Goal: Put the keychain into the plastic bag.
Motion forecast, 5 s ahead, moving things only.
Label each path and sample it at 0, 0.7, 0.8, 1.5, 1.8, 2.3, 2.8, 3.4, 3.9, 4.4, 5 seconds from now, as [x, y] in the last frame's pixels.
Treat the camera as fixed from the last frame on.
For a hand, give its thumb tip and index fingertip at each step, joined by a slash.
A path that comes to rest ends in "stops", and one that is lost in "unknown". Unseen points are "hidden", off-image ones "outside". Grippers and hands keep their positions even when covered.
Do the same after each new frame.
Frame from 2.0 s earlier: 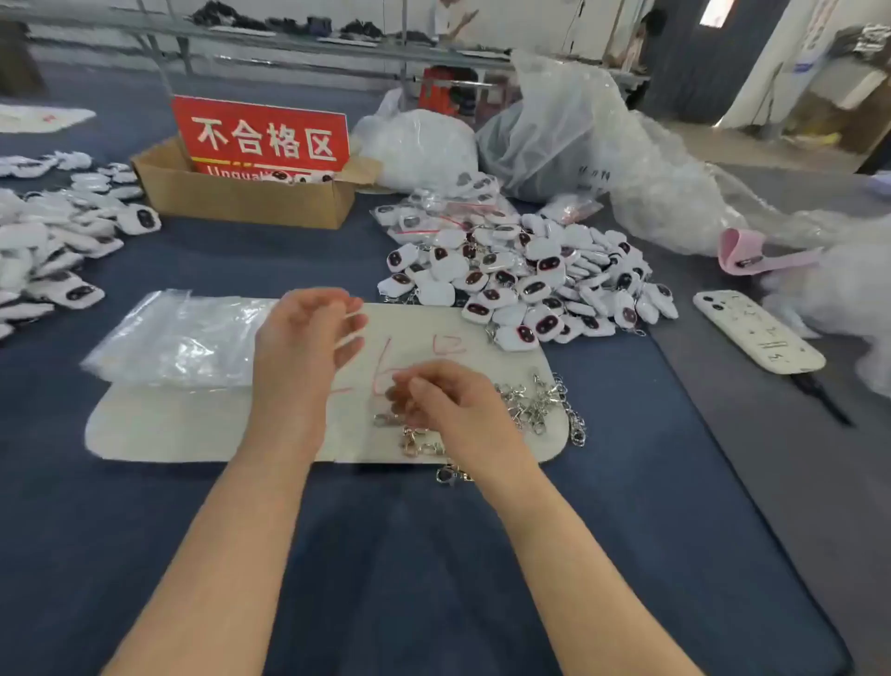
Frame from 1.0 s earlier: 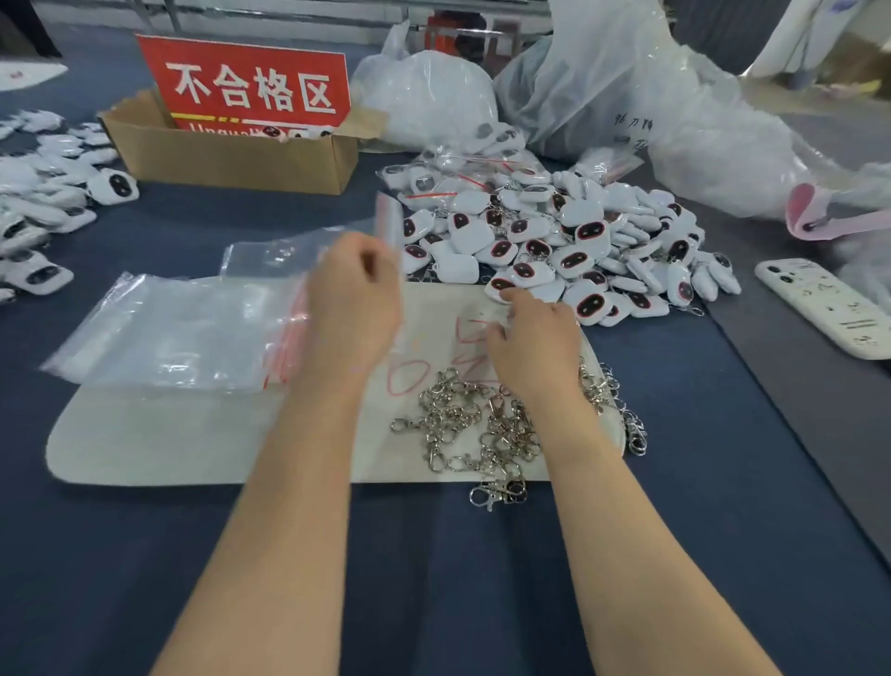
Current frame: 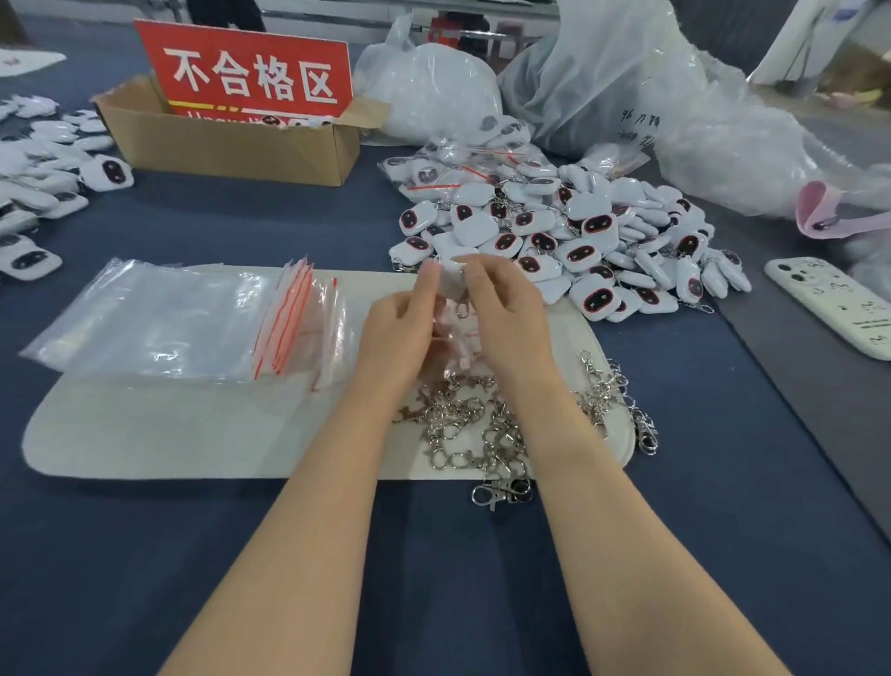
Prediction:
clear zip bag with red seal: [390, 328] [384, 312] [386, 311] [391, 311] [394, 311] stops
white robot-face keychain: [452, 279] [470, 290] [472, 291] [468, 294] [466, 294] [458, 295] stops
left hand: [437, 262]/[464, 316] [418, 303]/[445, 296] [418, 306]/[445, 297] [435, 289]/[451, 280] [438, 289]/[455, 283] [435, 289]/[447, 275] [433, 287]/[444, 277] [422, 287]/[433, 280] [424, 288]/[436, 279] stops
right hand: [467, 268]/[451, 269] [476, 280]/[473, 278] [476, 279]/[474, 279] [452, 285]/[450, 296] [447, 288]/[444, 290] [461, 282]/[435, 283] [448, 290]/[439, 286] [443, 306]/[426, 293] [441, 291]/[425, 287] [446, 295]/[447, 292] [454, 289]/[435, 285]

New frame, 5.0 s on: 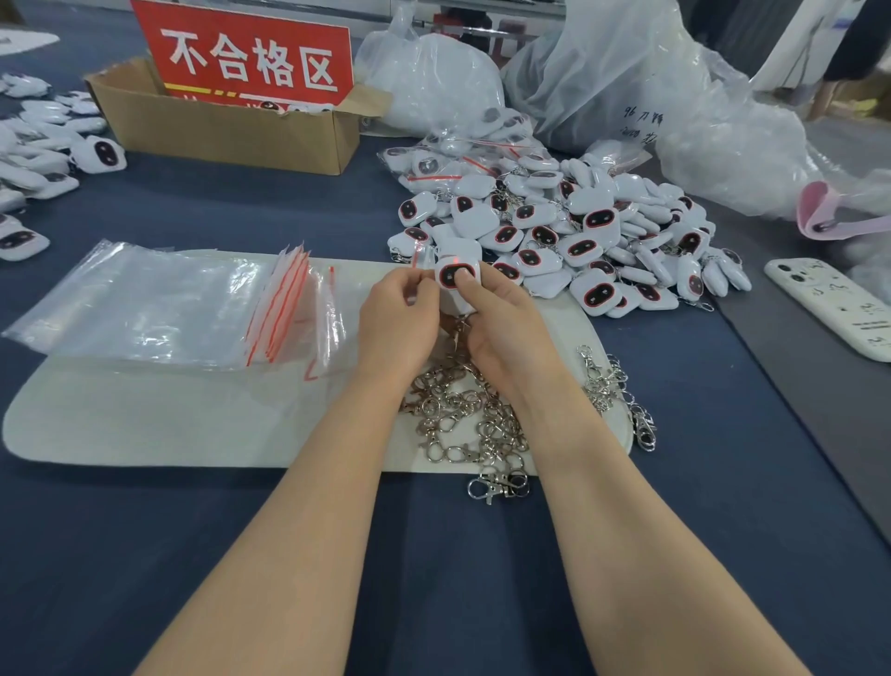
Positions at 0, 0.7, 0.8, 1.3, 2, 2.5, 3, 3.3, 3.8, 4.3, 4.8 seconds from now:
clear zip bag with red seal: [397, 298] [391, 300] [372, 294] [328, 277] [339, 280] [348, 280] [377, 286] [371, 282] [390, 282] stops
white robot-face keychain: [458, 284] [460, 281] [469, 282] [377, 229] [326, 180] stops
white robot-face keychain: [458, 248] [458, 248] [458, 248] [455, 246] [451, 243] [447, 245] [423, 251] [428, 271] [472, 269] [459, 271] [460, 271]
left hand: [428, 277]/[439, 274] [428, 283]/[434, 272] [407, 277]/[402, 258] [342, 262]/[358, 273] [364, 265]/[363, 252] [376, 269]/[376, 255] [414, 263]/[419, 272] [405, 264]/[408, 262] [413, 276]/[418, 258] [408, 277]/[401, 247] [409, 276]/[402, 246]
right hand: [454, 279]/[434, 275] [445, 297]/[440, 282] [455, 287]/[456, 281] [380, 203]/[374, 232] [460, 243]/[460, 222] [456, 258]/[461, 239] [445, 267]/[449, 219] [439, 264]/[434, 267] [455, 259]/[451, 263] [461, 258]/[437, 264] [450, 260]/[440, 261]

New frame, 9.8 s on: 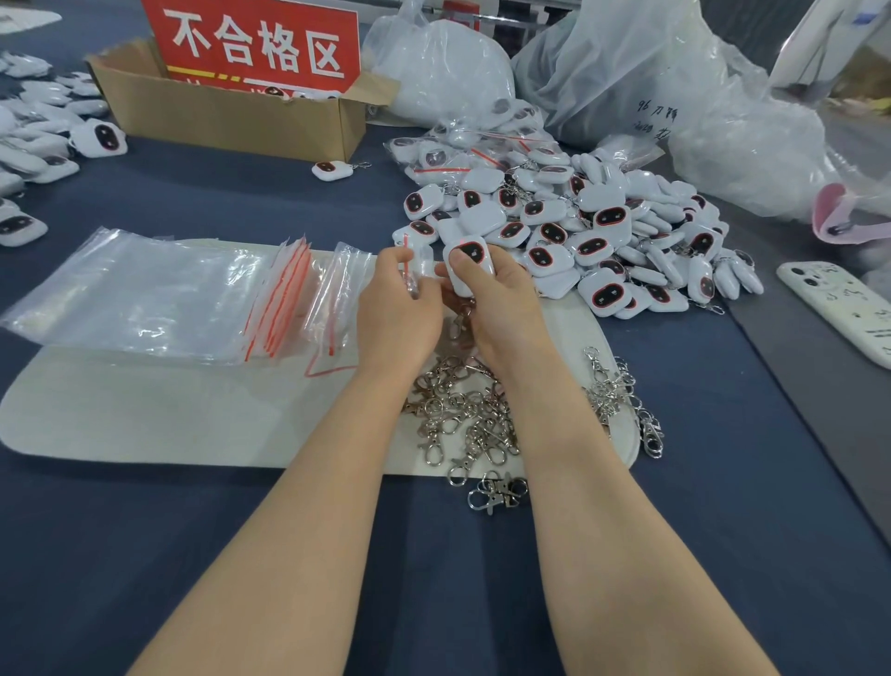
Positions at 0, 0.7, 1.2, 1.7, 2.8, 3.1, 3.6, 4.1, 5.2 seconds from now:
white robot-face keychain: [469, 265] [471, 261] [471, 261] [474, 266] [483, 261] [480, 264] [478, 262] [493, 233] [460, 222]
left hand: [422, 271]/[413, 246] [421, 272]/[413, 247] [422, 270]/[413, 244] [427, 270]/[415, 245] [421, 271]/[412, 245] [423, 270]/[414, 243] [423, 271]/[414, 244] [420, 260]/[411, 241] [420, 266]/[424, 262]
right hand: [451, 256]/[446, 259] [467, 242]/[450, 248] [452, 253]/[450, 255] [482, 251]/[459, 255] [470, 243]/[466, 245] [466, 247]/[464, 255] [478, 247]/[465, 247] [480, 236]/[478, 227] [453, 218]/[445, 223]

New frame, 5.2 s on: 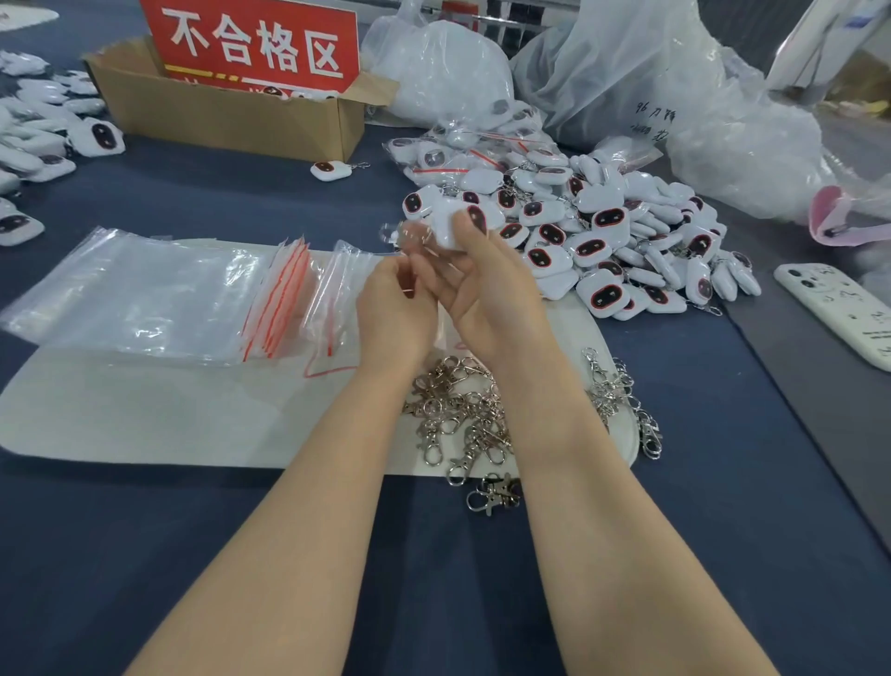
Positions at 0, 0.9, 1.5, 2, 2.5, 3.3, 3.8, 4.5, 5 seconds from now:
clear zip bag with red seal: [393, 290] [376, 268] [382, 278] stops
white robot-face keychain: [459, 223] [459, 234] [476, 251] [475, 253] [474, 250] [473, 253] stops
left hand: [418, 266]/[423, 263] [414, 260]/[410, 242] [429, 288]/[430, 267] [435, 284]/[434, 265] [439, 285]/[439, 270] [429, 275]/[441, 266] [429, 277]/[432, 266] [426, 278]/[438, 268] [423, 279]/[426, 264]
right hand: [452, 219]/[444, 224] [450, 235]/[461, 244] [477, 242]/[466, 246] [460, 241]/[459, 248] [476, 236]/[460, 240] [460, 244]/[450, 243] [457, 247]/[455, 251] [469, 245]/[449, 253] [450, 233]/[470, 247]

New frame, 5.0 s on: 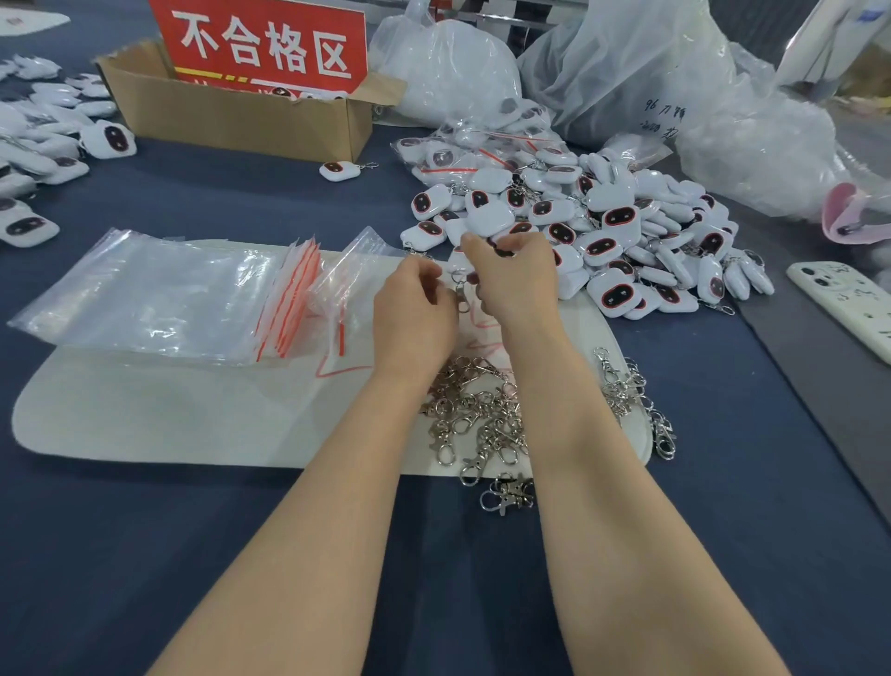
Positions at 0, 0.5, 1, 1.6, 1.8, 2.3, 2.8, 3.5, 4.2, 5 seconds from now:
clear zip bag with red seal: [393, 280] [390, 281] [394, 282] [393, 281] [393, 281] [380, 285] stops
white robot-face keychain: [480, 256] [301, 176] stops
white robot-face keychain: hidden hidden hidden [480, 287] [483, 281] [504, 242] [488, 252] [473, 253] [486, 258] [470, 259]
left hand: [433, 278]/[436, 264] [428, 275]/[426, 260] [437, 278]/[436, 261] [436, 275]/[440, 263] [437, 277]/[439, 265] [456, 293]/[444, 282] [454, 298]/[442, 287] [454, 302]/[443, 283] [454, 299]/[444, 289] [455, 308]/[443, 297]
right hand: [460, 233]/[480, 247] [438, 233]/[439, 188] [504, 276]/[510, 249] [465, 293]/[483, 271] [467, 294]/[499, 260] [477, 244]/[478, 253] [471, 238]/[468, 246] [469, 243]/[452, 244] [471, 247]/[469, 244] [458, 242]/[451, 251]

